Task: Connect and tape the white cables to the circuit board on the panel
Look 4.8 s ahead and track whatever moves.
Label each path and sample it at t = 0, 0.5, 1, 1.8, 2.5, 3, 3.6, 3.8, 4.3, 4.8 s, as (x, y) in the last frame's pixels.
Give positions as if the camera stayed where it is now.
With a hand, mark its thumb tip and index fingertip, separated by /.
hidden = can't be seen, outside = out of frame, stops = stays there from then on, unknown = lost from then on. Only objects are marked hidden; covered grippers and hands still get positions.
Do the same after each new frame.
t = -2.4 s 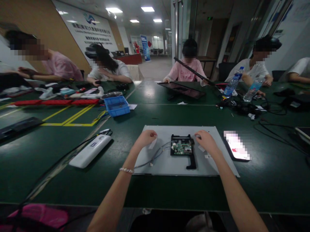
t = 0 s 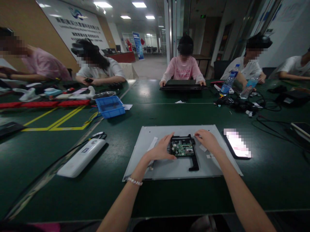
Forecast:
short white tape piece: (196, 135) (194, 134) (192, 135) (194, 136) (187, 133) (174, 135) stops
right hand: (197, 136)/(195, 137) (195, 135)/(192, 134) (194, 135)/(191, 134) (196, 137)/(193, 138) (188, 134)/(185, 133) (178, 137)/(175, 137) stops

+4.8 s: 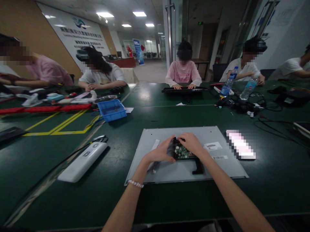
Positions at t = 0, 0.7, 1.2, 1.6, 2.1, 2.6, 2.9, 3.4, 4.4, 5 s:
short white tape piece: hidden hidden hidden hidden (208, 147) (205, 147) (204, 148) (207, 148) (201, 151) (200, 152)
left hand: (174, 162)/(174, 135) (174, 162)/(173, 135) (174, 161)/(174, 135) (174, 161)/(174, 135) (176, 158)/(173, 132) (192, 162)/(197, 151) (191, 160)/(197, 152) (191, 161)/(197, 152) (196, 162)/(200, 153) (195, 162)/(200, 152)
right hand: (180, 139)/(178, 140) (181, 140)/(177, 139) (181, 141)/(177, 141) (182, 138)/(178, 136) (209, 150)/(208, 144) (210, 151)/(207, 144) (210, 151)/(207, 145) (207, 149)/(205, 148) (203, 150)/(200, 150) (202, 151)/(199, 150)

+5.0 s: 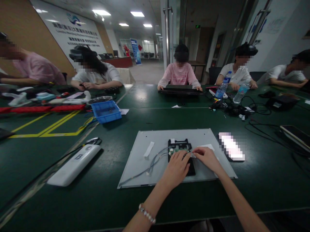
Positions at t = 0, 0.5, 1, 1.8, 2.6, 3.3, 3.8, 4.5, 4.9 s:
long white tape strip: (149, 150) (149, 150) (149, 150) (150, 146) (157, 161) (157, 162) (156, 160) (156, 161) (149, 153)
short white tape piece: (193, 155) (193, 154) (193, 154) (194, 155) (193, 156) (193, 156) (193, 156) (194, 153) (201, 150)
left hand: (188, 165)/(193, 155) (188, 165)/(192, 154) (192, 165)/(193, 156) (150, 148)/(155, 143) (155, 156)/(157, 153) (156, 165)/(159, 156) (155, 164)/(158, 152) (154, 152)/(157, 151) (151, 146)/(152, 144)
right hand: (195, 154)/(192, 153) (196, 153)/(194, 152) (195, 154)/(192, 153) (198, 155)/(193, 154) (165, 179)/(157, 170) (159, 192)/(155, 174) (174, 182)/(168, 172) (196, 155)/(194, 154) (204, 151)/(203, 150)

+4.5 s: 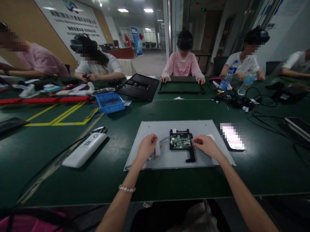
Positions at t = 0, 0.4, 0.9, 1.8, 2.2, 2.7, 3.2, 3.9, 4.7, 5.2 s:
long white tape strip: (157, 148) (151, 141) stops
short white tape piece: (174, 131) (174, 131) (174, 128) (173, 127) (174, 127) (175, 127) (173, 127) (190, 126) (174, 128) (172, 129)
short white tape piece: (194, 142) (200, 139) (200, 138) (200, 139) (199, 139) hidden hidden (200, 141) hidden hidden
left hand: (155, 140)/(158, 139) (152, 135)/(153, 133) (176, 130)/(176, 128) (172, 127)/(173, 124) (176, 147)/(174, 130) (175, 150)/(173, 129) stops
right hand: (196, 144)/(193, 143) (203, 140)/(202, 140) (201, 141)/(197, 139) (204, 141)/(201, 136) (201, 141)/(199, 138) (178, 128)/(177, 126) (175, 128)/(173, 126) (191, 128)/(190, 126) (178, 131)/(178, 132) (177, 132)/(175, 133)

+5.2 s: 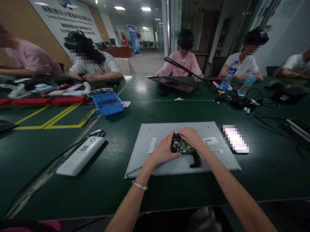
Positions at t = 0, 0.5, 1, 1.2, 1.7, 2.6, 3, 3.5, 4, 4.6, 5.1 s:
left hand: (180, 156)/(176, 131) (180, 155)/(175, 130) (181, 155)/(176, 131) (181, 155)/(175, 131) (180, 154)/(176, 130) (184, 153)/(186, 135) (189, 156)/(196, 145) (177, 137)/(179, 131) (176, 133)/(177, 135) (176, 129)/(177, 129) (160, 137)/(162, 130)
right hand: (181, 135)/(178, 135) (180, 135)/(177, 135) (180, 135)/(177, 134) (187, 134)/(183, 132) (206, 143)/(203, 142) (202, 143)/(200, 142) (203, 142)/(201, 142) (207, 141)/(205, 141) (206, 141)/(203, 142) (205, 144)/(203, 140) (206, 143)/(203, 139)

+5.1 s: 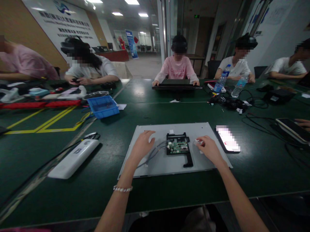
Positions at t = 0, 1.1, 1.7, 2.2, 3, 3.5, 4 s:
left hand: (153, 139)/(156, 133) (171, 131)/(172, 128) (168, 128)/(170, 127) (175, 135)/(175, 126) (173, 139)/(173, 129) (175, 147)/(172, 132) (175, 147)/(172, 133)

